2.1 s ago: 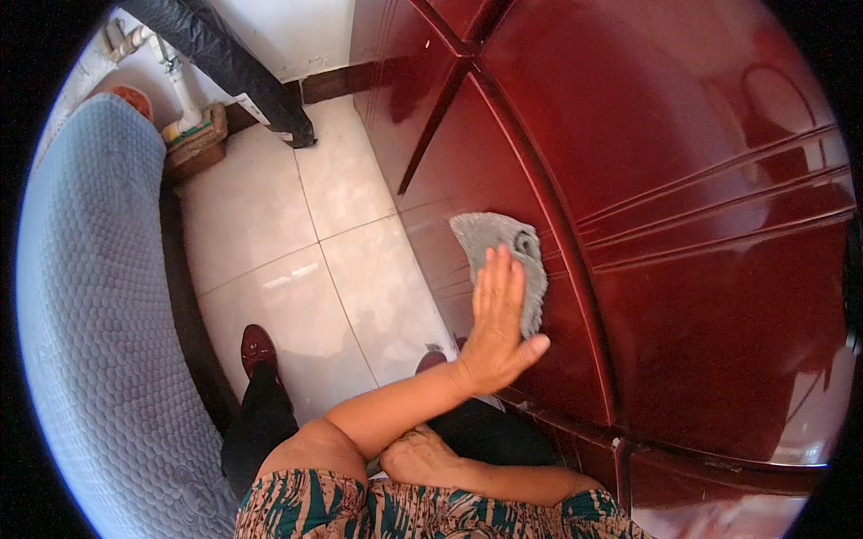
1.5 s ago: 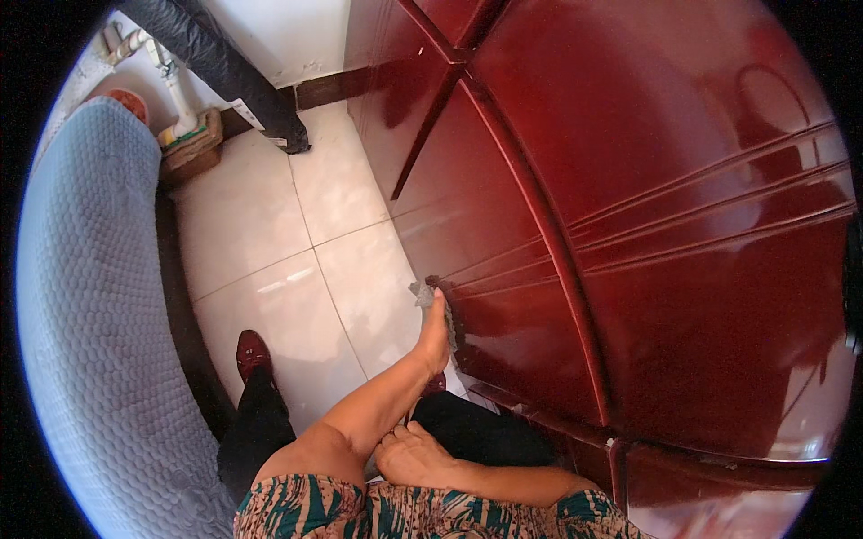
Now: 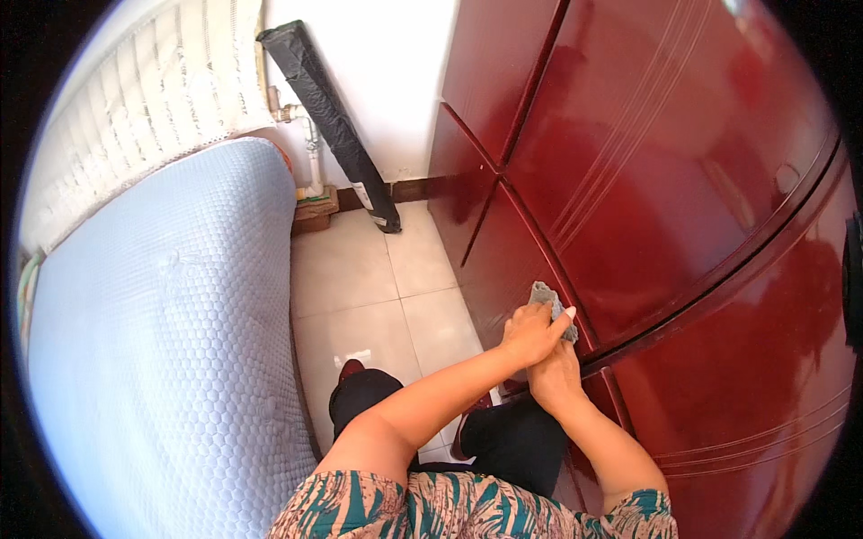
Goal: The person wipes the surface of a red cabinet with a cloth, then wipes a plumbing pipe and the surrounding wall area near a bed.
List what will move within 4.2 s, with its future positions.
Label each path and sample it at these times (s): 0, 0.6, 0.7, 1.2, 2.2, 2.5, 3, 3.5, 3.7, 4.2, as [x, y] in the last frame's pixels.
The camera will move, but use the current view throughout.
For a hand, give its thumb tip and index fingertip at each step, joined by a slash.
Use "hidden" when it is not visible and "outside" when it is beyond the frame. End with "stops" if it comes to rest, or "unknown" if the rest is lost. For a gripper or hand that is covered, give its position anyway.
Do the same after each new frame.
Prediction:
gray cleaning cloth: [553, 310] [540, 326] [537, 329] [550, 363] [510, 395] [520, 402] [537, 414] [559, 341] [565, 340] [575, 416]
left hand: [569, 312]/[546, 316] [510, 313]/[509, 307] [495, 309]/[497, 303] [447, 291]/[456, 286] [466, 378]/[481, 368] [481, 446]/[501, 419] [463, 470]/[483, 426] [379, 484]/[402, 443] [367, 482]/[388, 438] [388, 478]/[413, 431]
right hand: [530, 358]/[527, 341] [545, 359]/[536, 336] [542, 365]/[530, 345] [565, 401]/[550, 383] [519, 421]/[513, 412] [520, 432]/[521, 424] [531, 441]/[531, 431] [558, 379]/[549, 363] [569, 379]/[558, 363] [564, 451]/[565, 439]

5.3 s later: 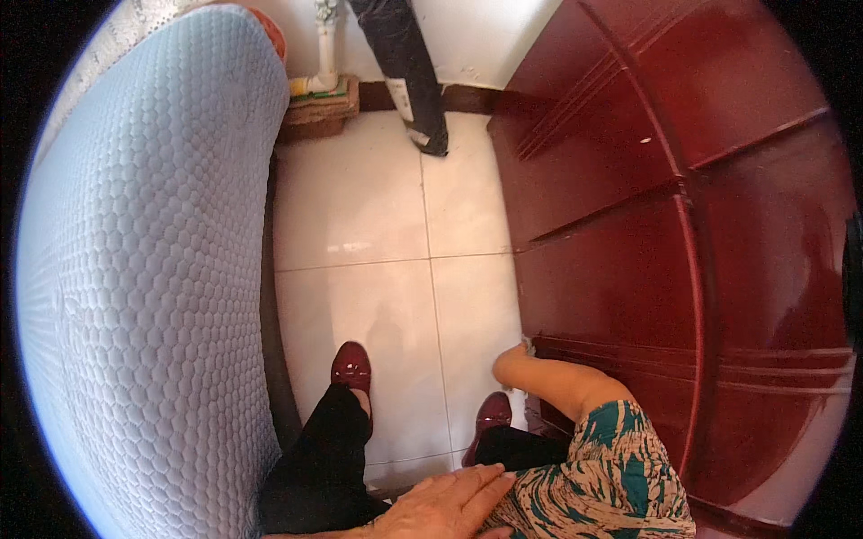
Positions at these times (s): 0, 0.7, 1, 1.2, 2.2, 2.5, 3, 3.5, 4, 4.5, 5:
gray cleaning cloth: [525, 350] [626, 225] [619, 179] [581, 179] [550, 208] [610, 184] [623, 312] [820, 268] [770, 192] [791, 206] [774, 344]
left hand: [499, 535]/[509, 478] [554, 479]/[550, 450] [533, 493]/[533, 472] [537, 488]/[538, 452] [498, 522]/[504, 485] [521, 512]/[516, 478] [530, 479]/[523, 454] [531, 469]/[522, 443] [531, 477]/[521, 451] [545, 473]/[536, 446] [534, 463]/[526, 437]
right hand: [506, 377]/[508, 372] [605, 278]/[606, 233] [599, 227]/[597, 183] [569, 227]/[563, 189] [541, 251]/[536, 222] [597, 229]/[591, 193] [612, 362]/[603, 328] [785, 321]/[805, 262] [738, 249]/[747, 189] [758, 263]/[771, 198] [735, 396]/[753, 349]

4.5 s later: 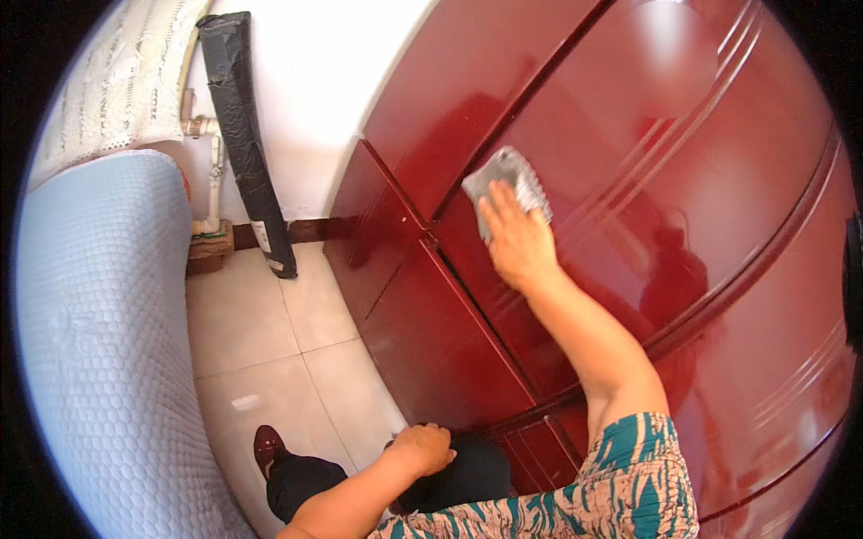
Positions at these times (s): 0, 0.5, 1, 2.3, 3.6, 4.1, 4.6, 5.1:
gray cleaning cloth: [506, 191] [542, 267] [675, 238] [604, 237] [463, 240] [640, 170] [667, 274] [534, 337]
left hand: [454, 454]/[437, 441] [440, 450]/[426, 438] [435, 450]/[420, 434] [435, 456]/[419, 445] [448, 465]/[433, 451] [442, 454]/[428, 441] [421, 452]/[408, 438] [432, 439]/[418, 424]
right hand: [501, 235]/[489, 197] [544, 315]/[526, 279] [660, 276]/[657, 230] [588, 274]/[586, 231] [460, 281]/[450, 258] [624, 207]/[618, 169] [652, 318]/[650, 276] [527, 362]/[515, 347]

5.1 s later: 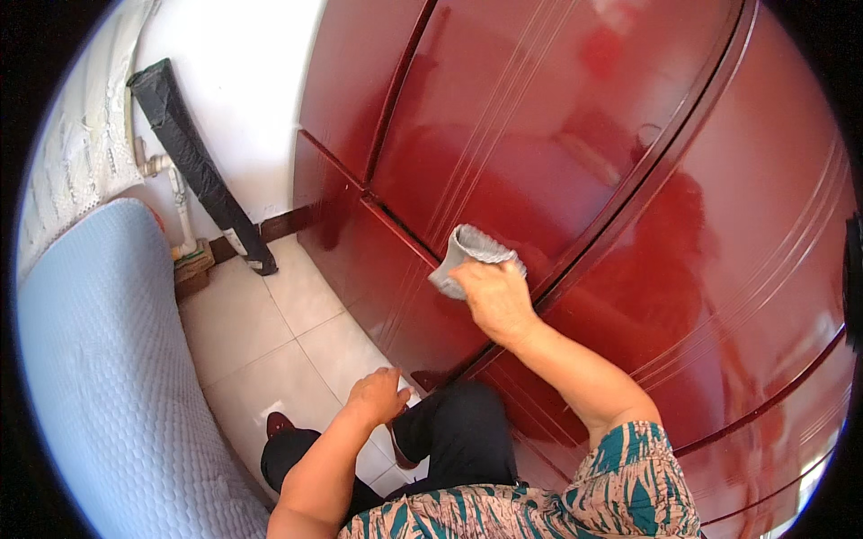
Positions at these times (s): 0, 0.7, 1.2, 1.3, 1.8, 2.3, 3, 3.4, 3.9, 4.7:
gray cleaning cloth: [476, 261] [383, 333] [473, 323] [473, 325] [402, 244] [362, 235] [352, 284] [374, 333] [351, 313] [410, 243]
left hand: [411, 387]/[397, 376] [370, 307]/[375, 310] [480, 347]/[477, 315] [479, 352]/[479, 315] [435, 260]/[401, 248] [385, 240]/[362, 236] [353, 272]/[353, 284] [376, 312]/[380, 326] [353, 299]/[359, 310] [450, 261]/[412, 241]
right hand: [475, 288]/[458, 275] [408, 323]/[403, 319] [372, 458]/[363, 455] [372, 460]/[364, 457] [369, 462]/[367, 465] [379, 459]/[376, 456] [380, 443]/[378, 436] [391, 455]/[394, 454] [387, 451]/[381, 446] [364, 459]/[352, 455]

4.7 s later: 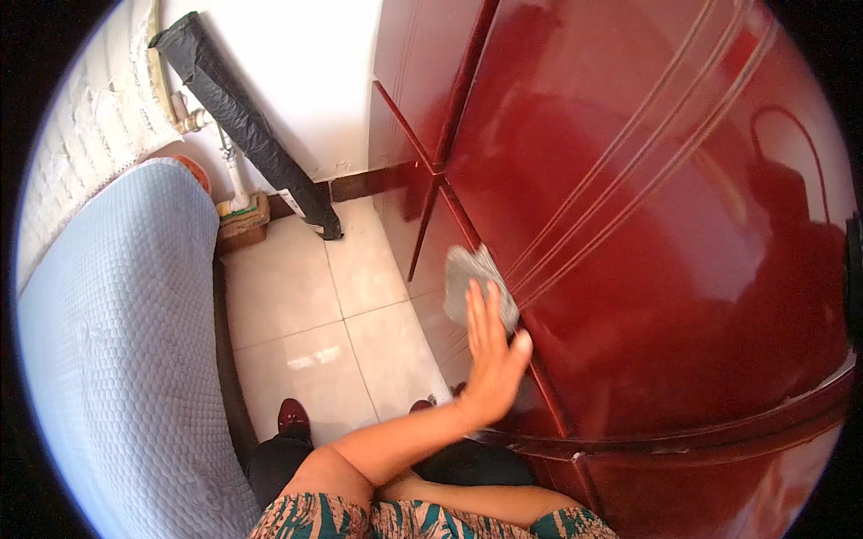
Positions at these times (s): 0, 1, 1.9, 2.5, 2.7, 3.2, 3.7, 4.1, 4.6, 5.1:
gray cleaning cloth: [480, 287] [495, 323] [443, 336] [474, 409] [455, 384] [430, 349] [434, 242] [446, 215] [510, 344] [526, 426]
left hand: [525, 332]/[485, 283] [513, 376]/[511, 331] [450, 344]/[440, 326] [473, 389]/[468, 387] [454, 372]/[447, 369] [429, 339]/[427, 335] [449, 260]/[434, 233] [464, 238]/[448, 206] [529, 376]/[520, 344] [529, 434]/[527, 412]
right hand: [357, 487]/[350, 473] [357, 491]/[345, 476] [363, 495]/[348, 481] [360, 508]/[345, 495] [367, 499]/[355, 483] [386, 493]/[391, 489] [381, 488]/[378, 477] [367, 484]/[369, 478] [357, 474]/[352, 458] [364, 468]/[362, 456]

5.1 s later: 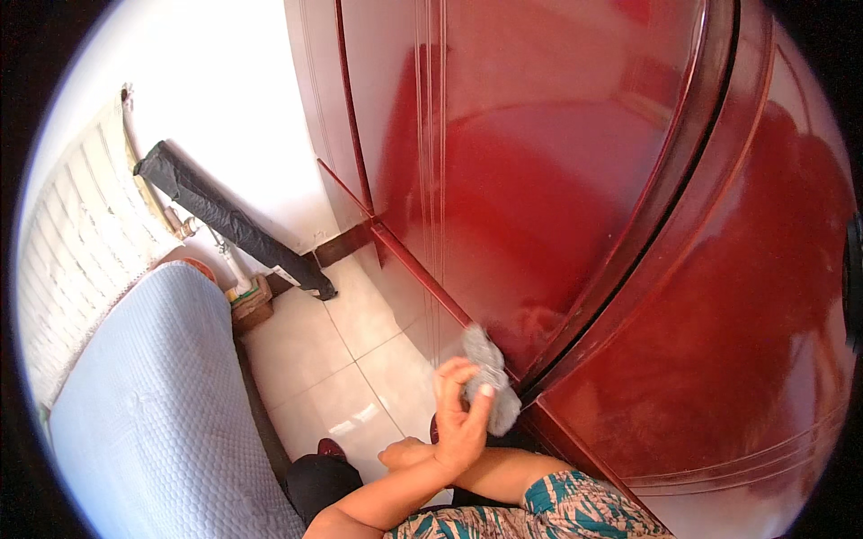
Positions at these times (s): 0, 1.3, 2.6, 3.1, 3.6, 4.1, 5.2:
gray cleaning cloth: [487, 379] [459, 246] [439, 219] [266, 422] [223, 434] [223, 426] [214, 384]
left hand: [492, 386]/[483, 367] [533, 320]/[492, 243] [465, 263]/[442, 209] [245, 417]/[251, 405] [197, 447]/[201, 434] [200, 438]/[205, 424] [194, 399]/[197, 389]
right hand: [393, 474]/[391, 466] [388, 481]/[388, 476] [387, 481]/[388, 480] [389, 503]/[389, 498] [374, 485]/[372, 484] [380, 440]/[383, 435] [331, 403]/[332, 399]

